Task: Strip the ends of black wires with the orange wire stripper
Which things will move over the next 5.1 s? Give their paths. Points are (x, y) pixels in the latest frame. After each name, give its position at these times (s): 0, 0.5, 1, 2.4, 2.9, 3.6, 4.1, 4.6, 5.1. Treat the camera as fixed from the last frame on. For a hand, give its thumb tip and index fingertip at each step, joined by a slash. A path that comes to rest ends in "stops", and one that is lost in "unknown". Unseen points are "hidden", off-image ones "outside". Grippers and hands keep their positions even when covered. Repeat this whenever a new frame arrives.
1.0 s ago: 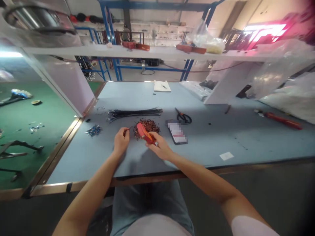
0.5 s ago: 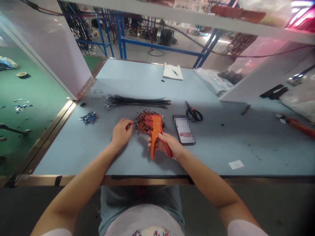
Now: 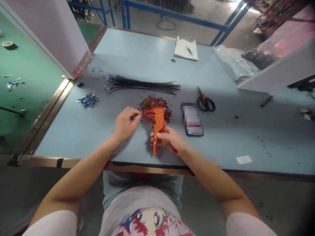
orange wire stripper: (159, 126) (157, 128) (159, 128) (160, 127) (159, 129) (161, 127) (167, 121) (147, 145) (150, 145)
short black wire: (140, 115) (142, 117) (143, 117) (141, 116) (143, 118) (143, 119) (139, 115) (140, 117) (154, 130)
left hand: (139, 115)/(141, 116) (141, 118)/(141, 118) (142, 119)/(143, 119) (138, 117)/(140, 119) (141, 119)/(143, 120) (141, 120)/(143, 123) (137, 115)/(139, 116) (139, 116)/(140, 118) (151, 129)/(150, 131)
right hand: (155, 135)/(153, 128) (154, 138)/(150, 130) (153, 137)/(152, 134) (157, 135)/(154, 134) (156, 137)/(153, 137) (155, 131)/(160, 140) (166, 122)/(160, 127) (148, 153)/(148, 141) (158, 129)/(156, 133)

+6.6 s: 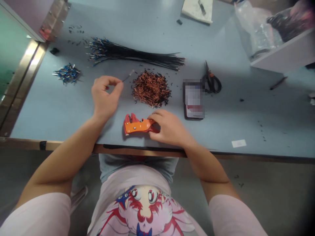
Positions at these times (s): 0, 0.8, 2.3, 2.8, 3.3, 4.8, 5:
orange wire stripper: (144, 126) (156, 105) (153, 106) (154, 106) (155, 104) (152, 104) (152, 104)
short black wire: (125, 79) (145, 104) (146, 108) (144, 110) (144, 108) (136, 95) (137, 96)
left hand: (120, 83)/(120, 85) (145, 106)/(147, 106) (145, 109)/(151, 111) (144, 108)/(151, 111) (144, 108)/(151, 109) (133, 97)/(134, 99) (134, 98)/(135, 100)
right hand: (151, 131)/(149, 123) (161, 109)/(150, 115) (161, 112)/(152, 119) (159, 113)/(153, 120) (157, 109)/(156, 119) (152, 116)/(150, 115) (152, 116)/(149, 115)

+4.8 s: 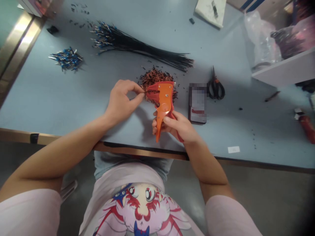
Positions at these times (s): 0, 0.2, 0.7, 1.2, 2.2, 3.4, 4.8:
short black wire: (144, 92) (145, 94) (145, 94) (144, 94) (143, 94) (145, 94) (124, 64)
left hand: (141, 94)/(142, 96) (142, 95)/(143, 97) (143, 95)/(144, 97) (141, 96)/(143, 98) (143, 94)/(143, 97) (144, 94)/(143, 97) (127, 66)/(119, 71)
right hand: (163, 118)/(156, 115) (162, 117)/(156, 115) (162, 115)/(158, 117) (161, 110)/(165, 119) (162, 114)/(158, 119) (164, 114)/(159, 119) (166, 117)/(162, 112)

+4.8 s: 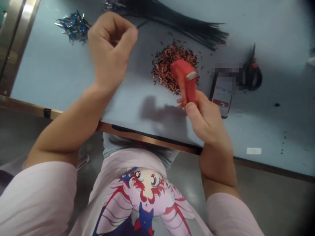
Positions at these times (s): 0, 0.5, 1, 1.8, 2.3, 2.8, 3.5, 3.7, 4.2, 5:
orange wire stripper: (187, 84) (161, 110) (169, 110) (169, 110) (169, 110) (169, 110) (198, 83) (191, 87) (188, 91) (189, 93)
short black wire: (140, 26) (147, 68) (173, 94) (174, 97) (177, 92) (171, 96) (153, 39) (158, 61) (162, 73) (162, 77)
left hand: (144, 27)/(132, 40) (157, 67)/(152, 70) (171, 96)/(165, 95) (169, 96)/(165, 99) (171, 90)/(163, 91) (165, 93)/(163, 95) (156, 49)/(147, 46) (161, 64)/(156, 61) (163, 75)/(162, 76) (160, 78)/(159, 82)
right hand: (184, 103)/(178, 99) (162, 116)/(166, 106) (183, 97)/(179, 91) (185, 101)/(179, 103) (187, 99)/(184, 97) (180, 97)/(173, 97) (191, 102)/(184, 95) (192, 95)/(176, 96) (187, 100)/(173, 98) (182, 100)/(177, 103)

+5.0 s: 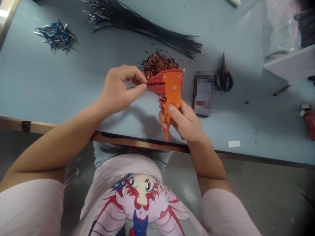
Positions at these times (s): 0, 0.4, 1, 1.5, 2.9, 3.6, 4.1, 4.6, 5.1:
orange wire stripper: (172, 98) (170, 98) (173, 98) (176, 95) (170, 99) (169, 98) (146, 116) (156, 115) (156, 115)
short black wire: (147, 84) (146, 82) (142, 84) (137, 73) (140, 85) (138, 81) (129, 70) (160, 103) (158, 113)
left hand: (146, 85)/(145, 88) (148, 83)/(144, 86) (148, 85)/(145, 87) (148, 74)/(137, 74) (146, 84)/(144, 87) (143, 80)/(140, 84) (134, 67)/(133, 73) (156, 103)/(156, 105) (156, 113)/(149, 116)
right hand: (166, 104)/(163, 107) (168, 105)/(160, 105) (168, 106)/(163, 108) (175, 104)/(166, 103) (167, 107)/(159, 107) (170, 104)/(159, 104) (146, 123)/(148, 110) (163, 106)/(159, 103) (160, 113)/(159, 118)

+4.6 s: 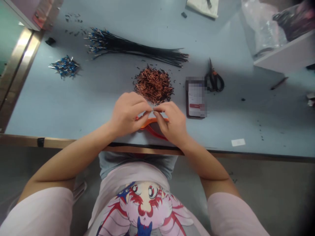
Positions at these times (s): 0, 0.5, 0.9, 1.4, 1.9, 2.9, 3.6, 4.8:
orange wire stripper: (150, 123) (150, 123) (150, 123) (150, 123) (150, 123) (152, 109) (155, 107) (155, 109)
short black wire: (153, 111) (153, 119) (139, 112) (148, 110) (154, 115) (126, 79) (137, 93) (136, 96)
left hand: (149, 111)/(149, 113) (150, 120)/(144, 123) (140, 111)/(136, 117) (144, 110)/(143, 114) (145, 111)/(147, 115) (127, 81)/(122, 84) (136, 94)/(136, 97) (136, 98)/(136, 101)
right hand: (155, 113)/(152, 111) (154, 120)/(154, 124) (171, 114)/(173, 121) (156, 113)/(153, 110) (166, 113)/(168, 119) (157, 122)/(154, 113) (156, 117)/(149, 115) (151, 120)/(151, 120)

